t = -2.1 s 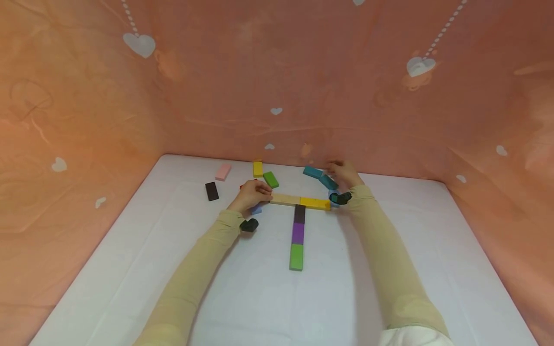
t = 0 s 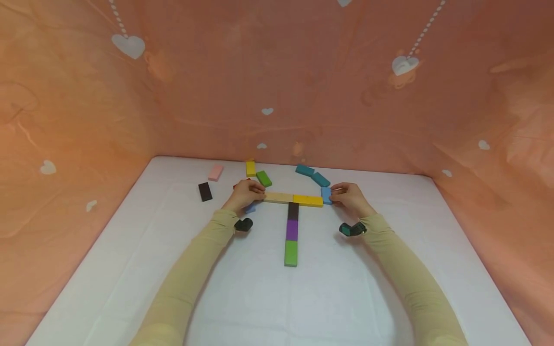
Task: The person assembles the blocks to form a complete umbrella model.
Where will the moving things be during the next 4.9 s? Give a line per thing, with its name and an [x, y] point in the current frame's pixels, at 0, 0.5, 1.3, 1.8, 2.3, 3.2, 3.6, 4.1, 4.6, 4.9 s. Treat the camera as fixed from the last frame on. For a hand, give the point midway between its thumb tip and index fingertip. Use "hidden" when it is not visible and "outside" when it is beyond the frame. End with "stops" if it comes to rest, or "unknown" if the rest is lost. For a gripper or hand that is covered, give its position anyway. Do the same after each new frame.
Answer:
green rectangular block: [264, 178] [264, 178] [264, 178] [264, 178] [264, 179] [258, 183] [262, 185] [258, 198] [242, 196] [249, 190]
small blue square block: [250, 209] [250, 209] [250, 209] [250, 209] [250, 209] [250, 209] [250, 209] [243, 211] [226, 208] [225, 204]
left hand: [262, 194] [259, 188] [260, 177] [260, 176] [260, 179] [254, 181] [257, 181] [253, 194] [239, 192] [245, 185]

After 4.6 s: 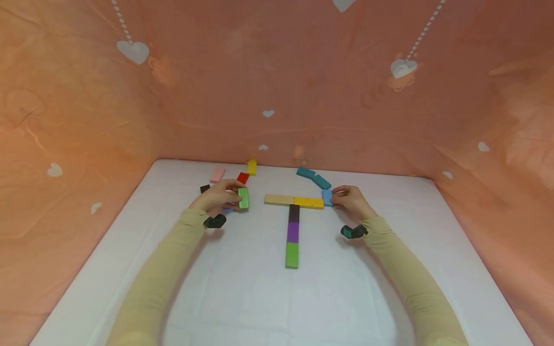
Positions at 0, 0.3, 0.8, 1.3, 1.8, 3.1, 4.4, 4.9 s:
green rectangular block: [243, 198] [251, 192] [257, 189] stops
left hand: [241, 194] [247, 187] [252, 184] [253, 185] [253, 189] [255, 188] [239, 175] [240, 178]

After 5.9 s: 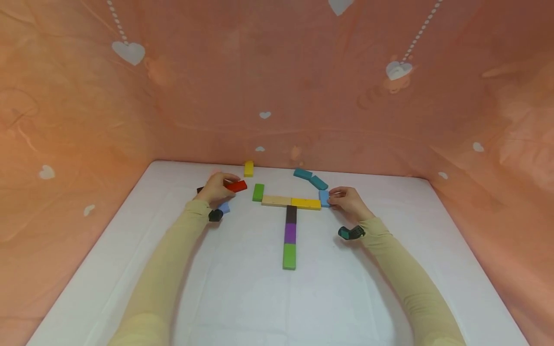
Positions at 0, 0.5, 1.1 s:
red rectangular block: [236, 186] [244, 176] [261, 171]
left hand: [234, 188] [244, 178] [259, 171]

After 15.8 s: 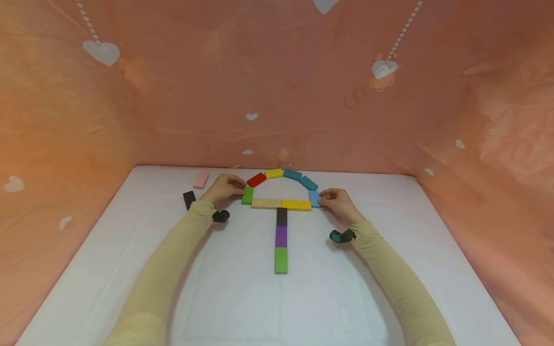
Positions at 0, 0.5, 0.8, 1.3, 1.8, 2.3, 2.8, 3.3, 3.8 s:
left hand: [242, 188] [242, 188] [242, 188] [242, 187] [242, 187] [238, 186] [206, 178] [183, 190] [186, 198]

